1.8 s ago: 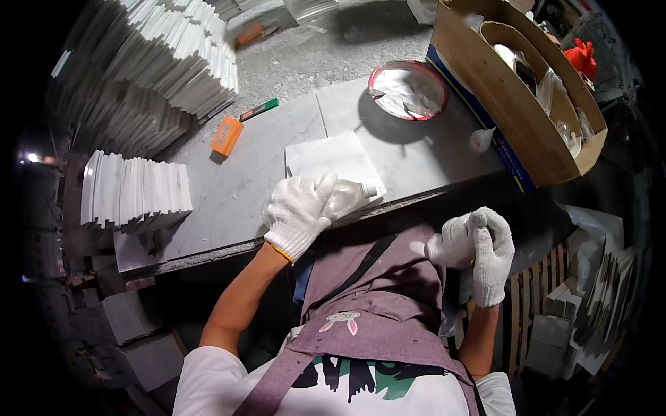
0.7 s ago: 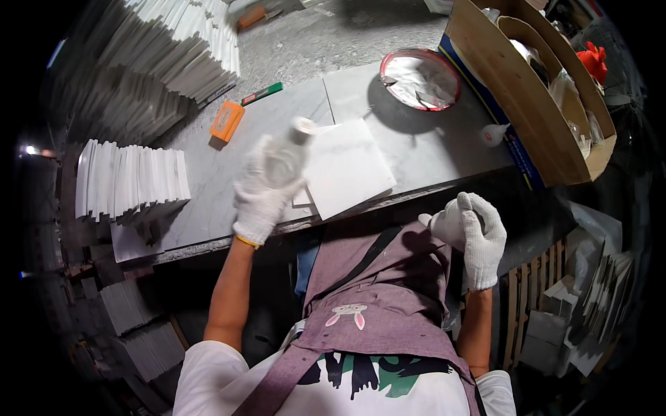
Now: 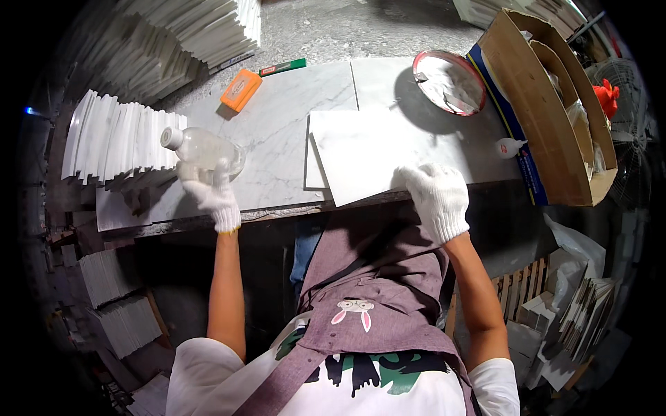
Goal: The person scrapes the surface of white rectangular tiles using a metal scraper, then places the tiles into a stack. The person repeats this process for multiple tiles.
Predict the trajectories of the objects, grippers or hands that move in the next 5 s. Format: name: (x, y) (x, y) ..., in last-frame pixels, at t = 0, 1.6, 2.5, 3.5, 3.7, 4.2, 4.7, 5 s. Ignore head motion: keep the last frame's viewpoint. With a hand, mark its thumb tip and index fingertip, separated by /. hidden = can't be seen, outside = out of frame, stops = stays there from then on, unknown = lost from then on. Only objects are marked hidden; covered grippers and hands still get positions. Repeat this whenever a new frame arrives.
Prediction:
loose white work glove with yellow cuff: (408, 181) (443, 241) (411, 203) (406, 200) (407, 205) (419, 233) (408, 220) (423, 218)
left hand: (219, 161)/(186, 163) (339, 221)/(334, 205) (371, 202)/(378, 176) stops
right hand: (416, 180)/(408, 172) (455, 228)/(445, 218) (409, 199)/(413, 180) (408, 197)/(410, 181) (410, 193)/(409, 178) (431, 224)/(425, 205) (411, 216)/(415, 208) (444, 180)/(432, 155)

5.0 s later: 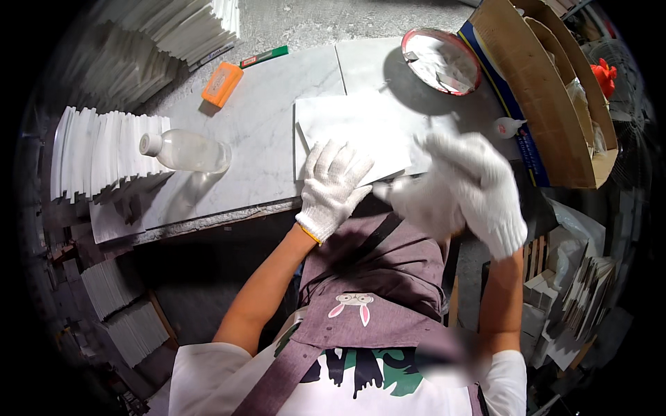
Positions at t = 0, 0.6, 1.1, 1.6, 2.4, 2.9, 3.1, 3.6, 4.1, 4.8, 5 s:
white square tile: (355, 136) (356, 139) (367, 141) (380, 141) stops
loose white work glove with yellow cuff: (421, 203) (289, 27) stops
small white glue squeeze bottle: (507, 128) (507, 128) (500, 127) (463, 166) (325, 145) (329, 152) stops
flat metal scraper blade: (457, 81) (457, 81) (457, 81) (457, 81) (457, 81) (448, 77) (442, 82) (441, 82) (454, 105) (431, 168) (426, 167)
left hand: (365, 188)/(370, 161) (367, 187)/(368, 161) (370, 193)/(368, 166) (417, 216)/(414, 183) (342, 153)/(328, 134) (346, 155)/(333, 139) stops
right hand: (443, 165)/(430, 139) (473, 152)/(480, 134) (493, 127)/(510, 126) (451, 168)/(462, 160) (460, 98)/(473, 77) (469, 87)/(470, 76) (461, 89)/(462, 79) (461, 92)/(460, 85) (475, 116)/(473, 107) (449, 186)/(452, 175) (444, 184)/(447, 174)

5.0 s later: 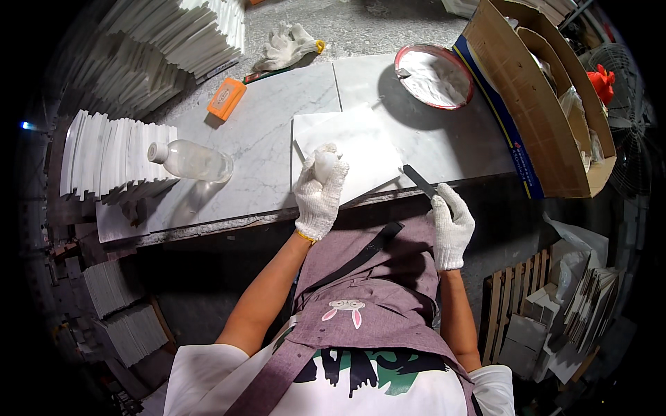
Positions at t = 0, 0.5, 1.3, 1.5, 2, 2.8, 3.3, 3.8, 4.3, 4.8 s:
small white glue squeeze bottle: (327, 163) (328, 162) (343, 143) (342, 143) (342, 141) (343, 139) (342, 137) (339, 136) (342, 150) (359, 162)
flat metal scraper blade: (419, 181) (426, 176) (479, 172) (471, 169) (416, 179) (407, 175) (407, 168) (403, 170) (429, 184) (434, 187)
left hand: (342, 167)/(330, 152) (339, 165)/(328, 149) (359, 150)/(349, 129) (359, 150)/(348, 130) (355, 148)/(344, 129) (359, 148)/(348, 131) (358, 149)/(347, 131) (355, 146)/(342, 122) (338, 160)/(340, 135) (350, 166)/(368, 145)
right hand: (436, 198)/(440, 188) (444, 198)/(452, 184) (465, 194)/(453, 180) (456, 187)/(448, 174) (424, 200)/(427, 176) (417, 193)/(412, 169) (419, 188)/(411, 164) (413, 191)/(408, 172) (432, 204)/(437, 185) (436, 207)/(442, 188)

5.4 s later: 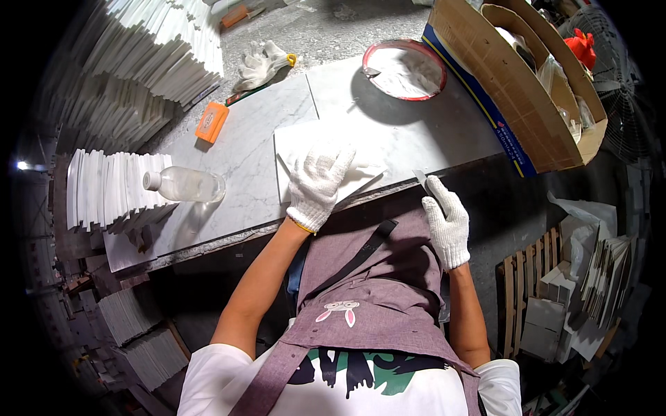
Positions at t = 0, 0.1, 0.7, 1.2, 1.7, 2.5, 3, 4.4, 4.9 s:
white square tile: (348, 166) (348, 166) (348, 166) (348, 166) (348, 166) (348, 166) (348, 166) (328, 149) (330, 76)
small white glue squeeze bottle: (350, 166) (350, 166) (352, 167) (352, 166) (352, 166) (249, 131) stops
flat metal scraper blade: (423, 180) (423, 180) (422, 178) (422, 178) (422, 177) (428, 188) (416, 186) (442, 137) (429, 79)
left hand: (342, 172)/(351, 148) (342, 172)/(351, 148) (347, 172)/(354, 149) (349, 172)/(356, 149) (348, 173)/(356, 150) (257, 133)/(241, 128) (261, 146)/(241, 134) (321, 172)/(328, 181) (332, 114)/(340, 122)

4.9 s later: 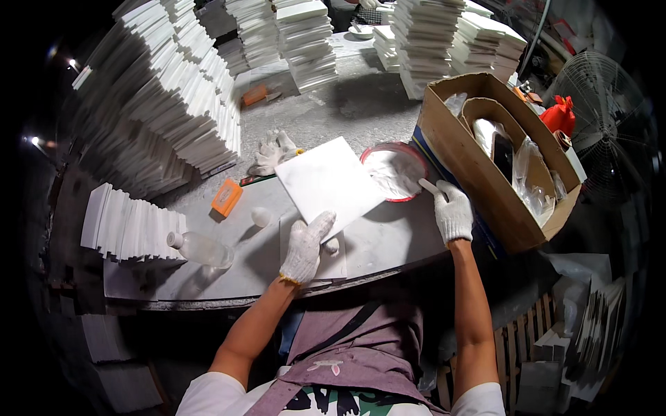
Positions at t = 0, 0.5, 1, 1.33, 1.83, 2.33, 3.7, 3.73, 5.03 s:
white square tile: (329, 187) (352, 165) (379, 152) (408, 194) (319, 226) (329, 247) (306, 242) stops
flat metal scraper blade: (414, 179) (411, 175) (430, 186) (412, 192) (403, 240) (380, 233) (351, 243) (351, 243) (350, 262)
left hand: (329, 214)/(336, 220) (357, 189)/(356, 197) (374, 190)/(365, 185) (354, 222)/(359, 208) (300, 248)/(299, 248) (314, 254)/(315, 255) (337, 282)/(323, 253) stops
right hand: (438, 190)/(440, 183) (422, 181)/(418, 176) (434, 198)/(436, 189) (416, 211)/(422, 197) (408, 250)/(407, 239) (386, 248)/(382, 242) (371, 250)/(365, 238) (371, 250)/(364, 239) (374, 268)/(364, 254)

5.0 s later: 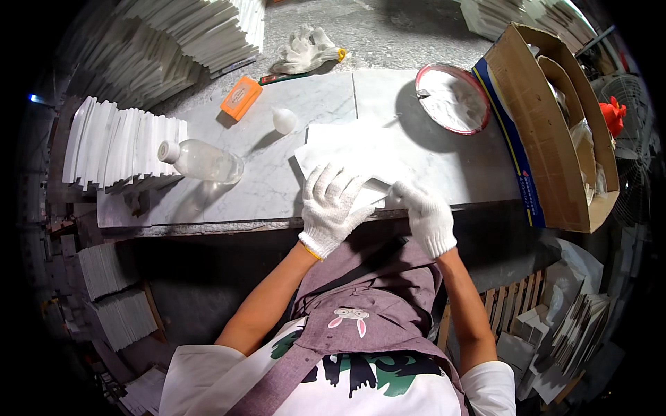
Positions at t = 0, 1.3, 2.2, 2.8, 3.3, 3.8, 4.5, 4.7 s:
flat metal scraper blade: (383, 189) (433, 183) (384, 169) (380, 173) (382, 166) (384, 173) (381, 174) (393, 199)
left hand: (369, 208)/(360, 179) (400, 241)/(406, 215) (362, 210)/(365, 193) (362, 210)/(364, 191) (362, 211)/(365, 192) (362, 209)/(364, 191) (362, 210)/(363, 191) (363, 217)/(359, 195)
right hand: (410, 201)/(401, 183) (440, 212)/(443, 193) (410, 187)/(400, 171) (412, 182)/(398, 168) (412, 182)/(401, 166) (410, 193)/(399, 176) (411, 190)/(401, 174) (416, 222)/(409, 201)

